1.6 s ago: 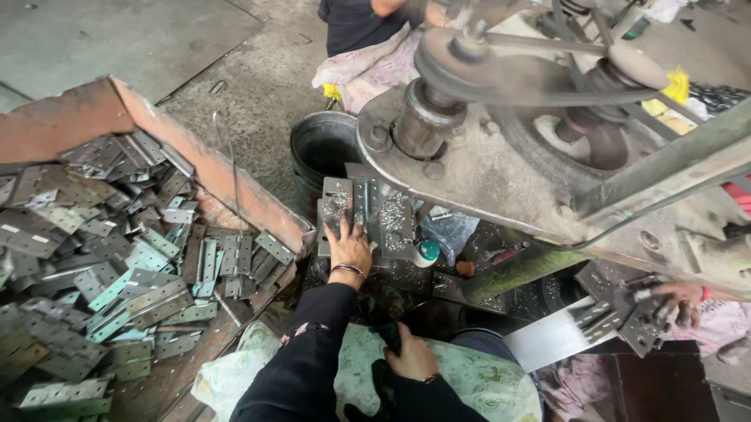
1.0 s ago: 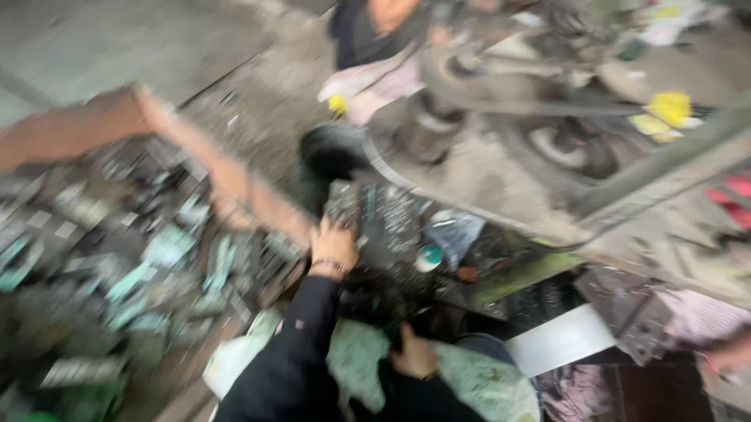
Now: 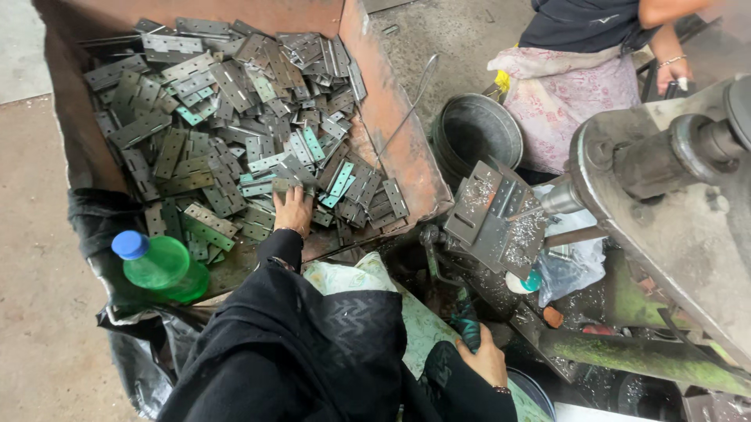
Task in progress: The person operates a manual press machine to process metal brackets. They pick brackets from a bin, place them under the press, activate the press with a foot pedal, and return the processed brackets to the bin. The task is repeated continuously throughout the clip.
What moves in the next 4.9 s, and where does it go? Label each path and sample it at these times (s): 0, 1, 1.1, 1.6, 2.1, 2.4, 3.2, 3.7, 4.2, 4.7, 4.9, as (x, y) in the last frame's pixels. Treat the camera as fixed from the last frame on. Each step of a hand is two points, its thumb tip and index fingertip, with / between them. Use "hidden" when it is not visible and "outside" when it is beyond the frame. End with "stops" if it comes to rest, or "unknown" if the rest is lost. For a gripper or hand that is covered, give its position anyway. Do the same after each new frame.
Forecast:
press lever with dark green grip: (467, 328) (457, 328) (458, 330) (459, 330) (440, 334) (450, 331) (443, 334) (451, 331) (443, 328) (437, 335) (442, 337)
steel hinge bracket: (506, 199) (506, 199) (506, 199) (506, 196) (508, 187) (501, 180) (502, 176) (510, 179) hidden hidden hidden
steel hinge bracket: (292, 185) (492, 229) (492, 229) (486, 228) (489, 220) (483, 213) (484, 210) (488, 214) (495, 204) stops
left hand: (304, 213)/(307, 197) (469, 263)/(487, 245) (473, 266)/(482, 246) (479, 257)/(473, 245) (482, 248)/(482, 234) (473, 240)/(466, 231) (475, 234)/(471, 225) (475, 251)/(471, 239) (477, 236)/(475, 221) (481, 228)/(480, 218) (480, 228)/(479, 216)
right hand: (458, 341)/(480, 322) (448, 340)/(473, 320) (450, 340)/(475, 320) (449, 341)/(473, 320) (429, 344)/(453, 329) (440, 344)/(464, 327) (433, 343)/(457, 327) (443, 339)/(468, 322) (432, 344)/(456, 325) (431, 345)/(453, 329) (436, 348)/(460, 329)

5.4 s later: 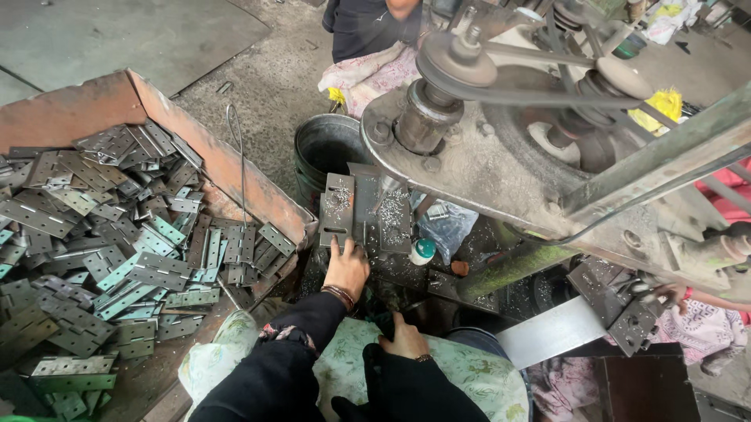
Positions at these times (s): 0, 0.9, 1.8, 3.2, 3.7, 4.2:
press lever with dark green grip: (385, 325) hidden (380, 336) (379, 339) (386, 340) (395, 319)
steel hinge bracket: (367, 238) (397, 244) (367, 224) (363, 200) (369, 204) (363, 196)
left hand: (358, 272)/(358, 260) (381, 232)/(376, 225) (366, 244)/(360, 236) (364, 241)/(359, 229) (379, 234)/(371, 219) (267, 241)/(261, 225)
right hand: (379, 340)/(395, 312) (422, 254)/(433, 246) (380, 358)/(393, 323) (377, 351)/(391, 322) (379, 351)/(397, 325) (387, 332)/(401, 308)

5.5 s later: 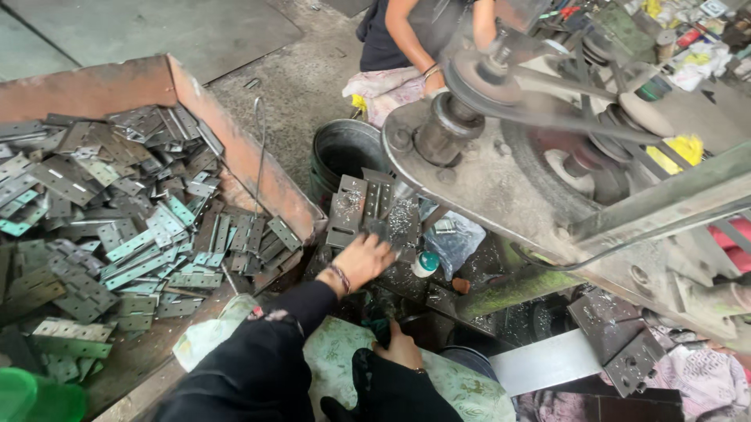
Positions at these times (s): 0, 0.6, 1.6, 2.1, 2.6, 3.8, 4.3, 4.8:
press lever with dark green grip: (381, 332) (379, 327) (375, 336) (372, 334) (368, 347) hidden hidden hidden
steel hinge bracket: (375, 230) (374, 229) (372, 212) (375, 199) (378, 206) (394, 250) (378, 239) (383, 236)
left hand: (377, 263)/(396, 250) (371, 252)/(366, 245) (374, 236)/(369, 227) (371, 231)/(367, 221) (373, 234)/(371, 225) (375, 247)/(373, 238) (360, 240)/(362, 221) (386, 363)/(393, 311)
right hand: (373, 344)/(393, 316) (372, 342)/(393, 319) (371, 347)/(389, 322) (367, 353)/(386, 327) (362, 355)/(380, 329) (412, 291)/(422, 278) (390, 270)/(391, 252) (415, 274)/(419, 258)

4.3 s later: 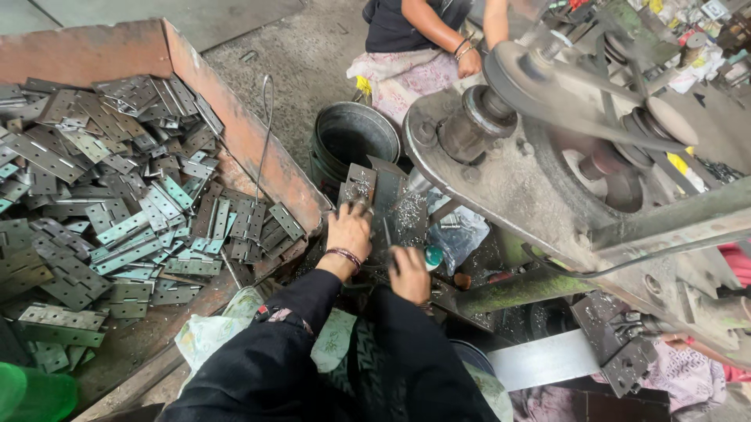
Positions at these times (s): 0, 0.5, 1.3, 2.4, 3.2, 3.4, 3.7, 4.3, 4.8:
press lever with dark green grip: hidden hidden (456, 367) (456, 367) (456, 367) (456, 367) (412, 324) (393, 319) (389, 327)
steel hinge bracket: (383, 233) (389, 232) (389, 232) (389, 232) (403, 237) (384, 228) (383, 214) (385, 208) (386, 206)
left hand: (363, 234)/(366, 213) (393, 367)/(400, 313) outside/(361, 374) (260, 305)/(271, 220) (366, 266)/(379, 248) (379, 260)/(370, 240) (375, 241)/(370, 234) (377, 233)/(373, 226) (375, 227)/(375, 217)
right hand: (393, 265)/(395, 247) (421, 272)/(426, 256) (487, 266)/(491, 254) outside outside/(326, 421) (374, 388)/(364, 370) (384, 332)/(403, 304) (376, 338)/(394, 314) (375, 341)/(392, 316)

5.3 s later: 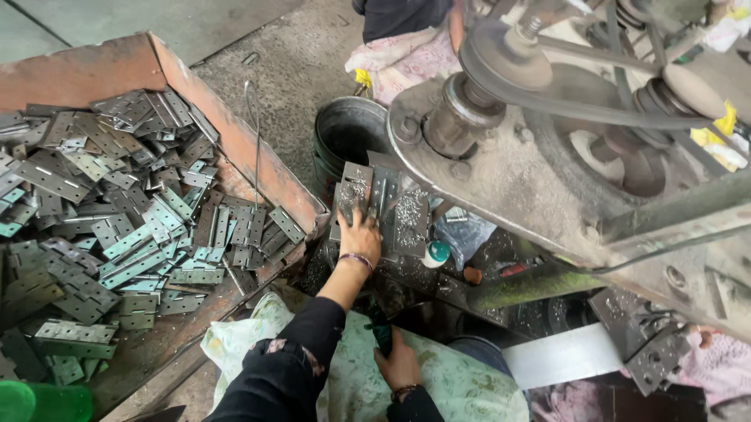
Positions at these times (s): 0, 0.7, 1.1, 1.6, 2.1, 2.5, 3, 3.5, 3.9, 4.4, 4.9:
press lever with dark green grip: (383, 339) (384, 343) (392, 330) (394, 328) (385, 328) (387, 330) (386, 329) (384, 328) (379, 337) stops
steel hinge bracket: (383, 196) (384, 193) (382, 193) (382, 193) (382, 193) (382, 193) (382, 193) (381, 181) (381, 173) (383, 175) hidden
steel hinge bracket: hidden hidden hidden (181, 210) (338, 221) (377, 226) (378, 225) (378, 216) (379, 207) (380, 208) (381, 196)
left hand: (378, 235)/(374, 223) (381, 223)/(378, 210) (247, 237)/(238, 225) (219, 233)/(199, 217) (318, 220)/(310, 187) (370, 250)/(374, 233) (378, 259)/(386, 241) (377, 248)/(386, 233) (377, 243)/(377, 225) (374, 240)/(374, 227) (376, 227)/(375, 215)
right hand: (375, 346)/(396, 318) (380, 347)/(402, 317) (391, 338)/(410, 312) (393, 339)/(412, 311) (380, 343)/(402, 314) (378, 340)/(398, 309) (379, 340)/(398, 309) (378, 341)/(397, 315) (375, 352)/(393, 322) stops

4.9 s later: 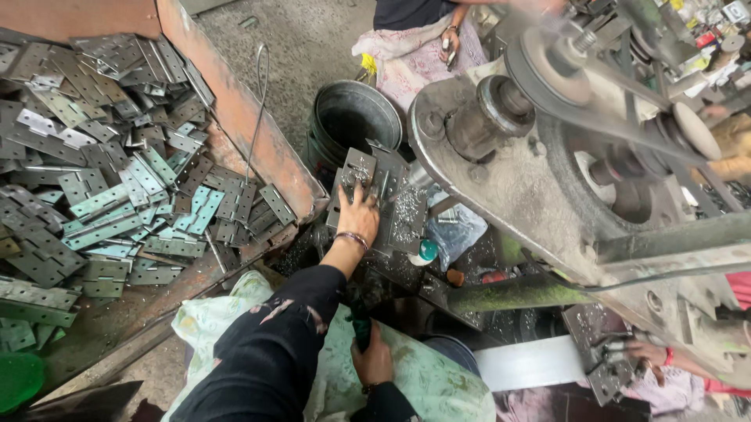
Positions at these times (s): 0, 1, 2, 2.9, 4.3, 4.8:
press lever with dark green grip: (361, 329) (376, 321) (384, 345) hidden (367, 326) (364, 330)
steel hinge bracket: (383, 186) (382, 194) (408, 241) (380, 227) (381, 195) (383, 194)
left hand: (375, 217)/(374, 205) (374, 230)/(373, 215) (385, 230)/(384, 221) (373, 260)/(369, 246) (374, 229)/(373, 214) (375, 225)/(373, 212)
right hand: (356, 341)/(375, 314) (368, 336)/(388, 311) (410, 267)/(421, 256) (379, 281)/(387, 250) (358, 342)/(380, 316) (359, 338)/(379, 312)

